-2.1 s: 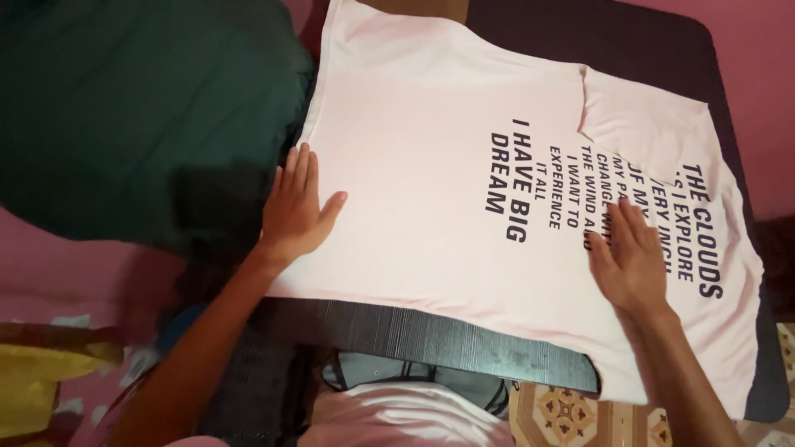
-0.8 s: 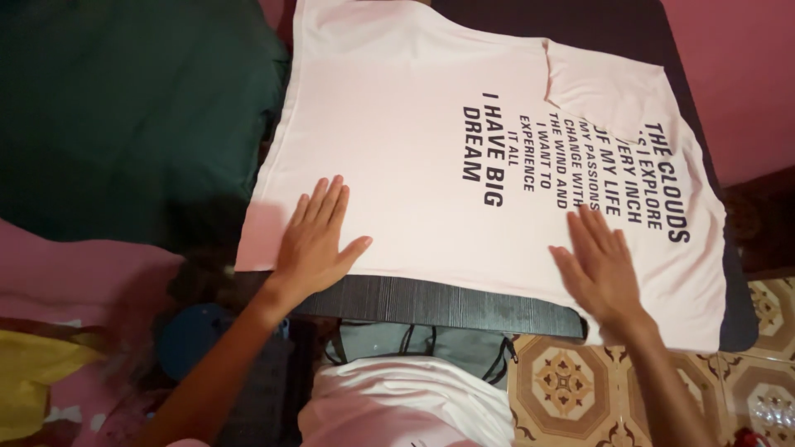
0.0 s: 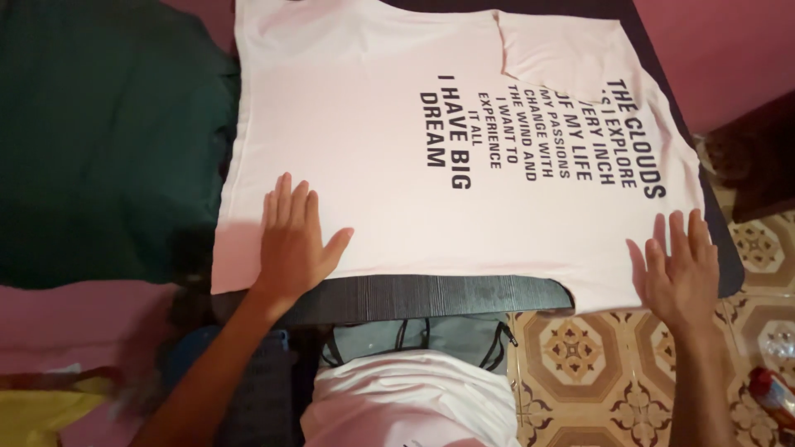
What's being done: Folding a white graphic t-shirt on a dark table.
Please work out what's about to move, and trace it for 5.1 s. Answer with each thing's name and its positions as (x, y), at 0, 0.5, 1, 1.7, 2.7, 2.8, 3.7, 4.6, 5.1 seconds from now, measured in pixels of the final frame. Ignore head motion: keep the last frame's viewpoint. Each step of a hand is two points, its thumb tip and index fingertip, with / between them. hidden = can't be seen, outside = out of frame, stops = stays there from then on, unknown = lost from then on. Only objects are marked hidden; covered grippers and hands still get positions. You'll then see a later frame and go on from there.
white graphic t-shirt: (447, 149) (447, 149) (457, 161) (457, 165) (467, 142) (462, 138) (444, 135) stops
left hand: (346, 231)/(314, 193) (535, 284)/(539, 235) (611, 327)/(619, 324) (620, 362)/(613, 359) (639, 247)/(646, 236) (611, 222)/(644, 219) (540, 178)/(535, 174) (561, 227)/(565, 231) (566, 243)/(570, 244)
right hand: (637, 238)/(657, 224) (693, 282)/(698, 253) (633, 320)/(668, 304) (685, 371)/(696, 346) (794, 268)/(793, 266) (789, 229)/(779, 226) (630, 141)/(637, 148) (569, 192)/(582, 162) (572, 193)/(583, 162)

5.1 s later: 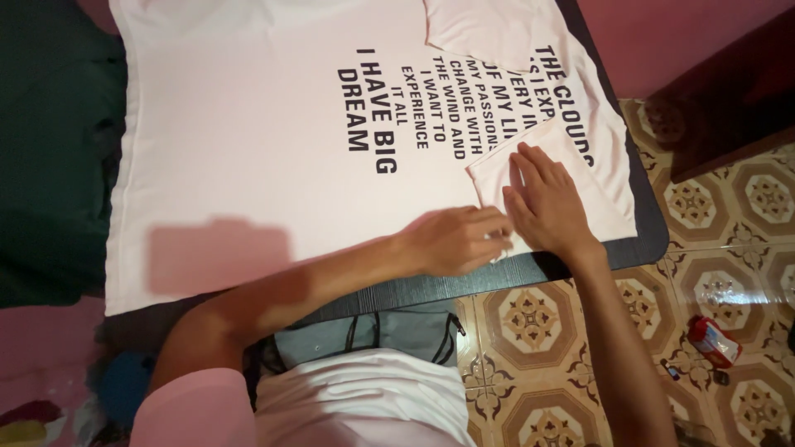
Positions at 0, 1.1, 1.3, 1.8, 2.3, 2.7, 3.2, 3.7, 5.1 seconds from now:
white graphic t-shirt: (370, 130) (357, 145) (348, 153) (349, 138) stops
left hand: (499, 244)/(504, 244) (274, 252)/(222, 212) (214, 271)/(150, 239) (295, 238)/(243, 192) (348, 225)/(317, 175) (252, 245)/(201, 198) (225, 245)/(169, 198) (213, 236)/(162, 187) (332, 94)/(302, 53)
right hand: (505, 190)/(516, 156) (471, 219)/(462, 189) (471, 219)/(462, 192) (407, 226)/(391, 183) (356, 222)/(365, 174) (354, 228)/(366, 176) (477, 175)/(484, 142) (487, 188)/(496, 155) (361, 93)/(375, 61)

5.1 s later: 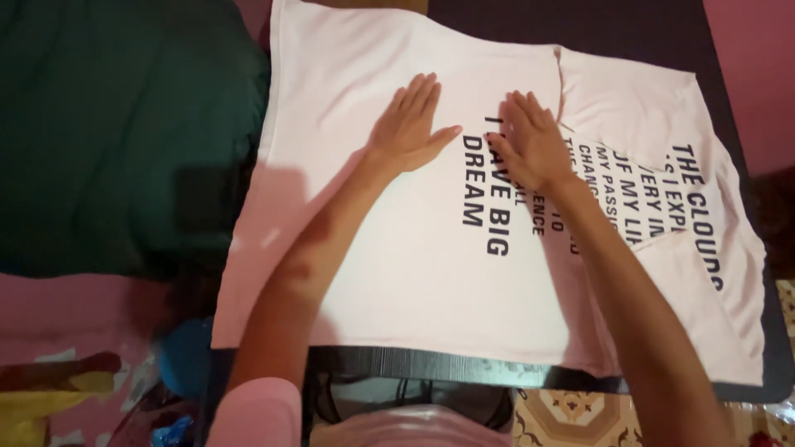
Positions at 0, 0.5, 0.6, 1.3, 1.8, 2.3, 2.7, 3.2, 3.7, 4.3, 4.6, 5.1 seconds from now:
left hand: (456, 127)/(434, 84) (349, 109)/(324, 67) (329, 98)/(301, 62) (429, 102)/(421, 70) (334, 84)/(314, 53) (328, 69)/(305, 31) (352, 58)/(319, 15) (377, 63)/(345, 17) (480, 175)/(471, 127) (348, 131)/(313, 94) (335, 128)/(300, 94) (429, 205)/(408, 152)
right hand: (488, 133)/(504, 103) (486, 127)/(500, 94) (486, 126)/(501, 93) (461, 100)/(480, 75) (466, 100)/(482, 70) (482, 89)/(500, 64) (483, 87)/(502, 59) (492, 82)/(509, 59) (481, 164)/(493, 127) (479, 166)/(493, 128) (477, 166)/(494, 127) (446, 211)/(464, 166)

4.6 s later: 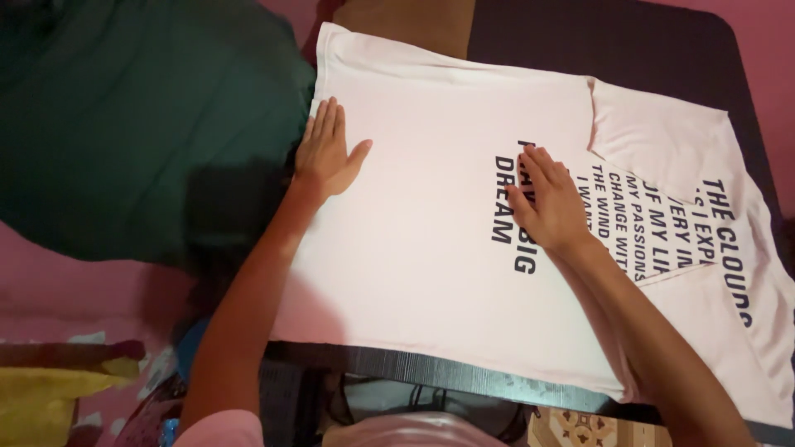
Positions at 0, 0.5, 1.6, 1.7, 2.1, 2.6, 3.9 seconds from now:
left hand: (370, 144)/(339, 110) (457, 224)/(441, 171) (403, 289)/(378, 237) (402, 288)/(378, 235) (399, 245)/(368, 204) (407, 114)/(392, 80) (355, 42)/(352, 31)
right hand: (507, 189)/(525, 153) (475, 232)/(495, 189) (520, 301)/(540, 259) (520, 300)/(540, 259) (533, 302)/(536, 269) (634, 173)/(633, 161) (683, 115)/(688, 108)

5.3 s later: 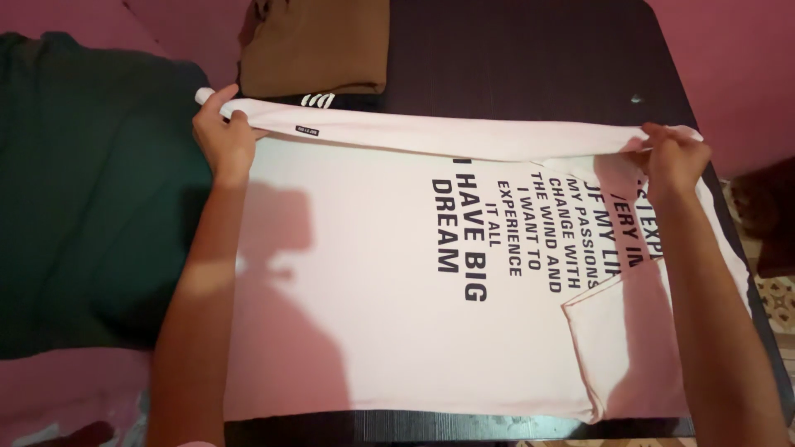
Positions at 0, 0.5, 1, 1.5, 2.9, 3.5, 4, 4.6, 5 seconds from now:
white graphic t-shirt: (472, 255) (471, 264) (473, 276) (480, 279) (494, 260) (494, 258) (495, 256) (485, 250) (485, 250)
left hand: (236, 117)/(237, 90) (230, 146)/(214, 115) (241, 205)/(222, 171) (251, 217)/(227, 191) (395, 216)/(397, 175) (304, 190)/(312, 187) (303, 176)/(290, 184) (304, 148)/(279, 162) (297, 127)/(293, 126)
right hand: (655, 132)/(647, 128) (667, 161)/(667, 148) (657, 218)/(680, 191) (695, 230)/(719, 211) (619, 211)/(637, 179) (712, 190)/(704, 186) (728, 169)/(729, 166) (711, 129)/(722, 142) (698, 137)/(726, 135)

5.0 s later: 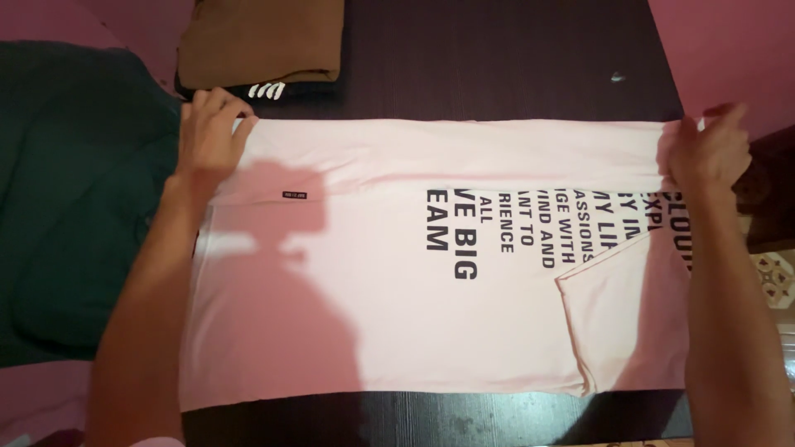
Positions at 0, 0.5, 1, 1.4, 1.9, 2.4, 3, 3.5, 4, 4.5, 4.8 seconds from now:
left hand: (252, 119)/(248, 119) (245, 111)/(224, 111) (375, 121)/(376, 121) (468, 147)/(464, 144) (454, 175)/(429, 125) (325, 156)/(274, 118) (311, 165)/(244, 119) (310, 154)/(241, 108) (433, 185)/(402, 126) (409, 191)/(378, 129) (340, 170)/(311, 124)
right hand: (687, 119)/(717, 117) (700, 119)/(719, 124) (581, 138)/(607, 110) (532, 162)/(557, 124) (532, 159)/(563, 122) (533, 157)/(566, 124) (590, 149)/(626, 122) (592, 147)/(628, 117) (458, 181)/(474, 133) (539, 160)/(563, 123) (620, 161)/(640, 135)

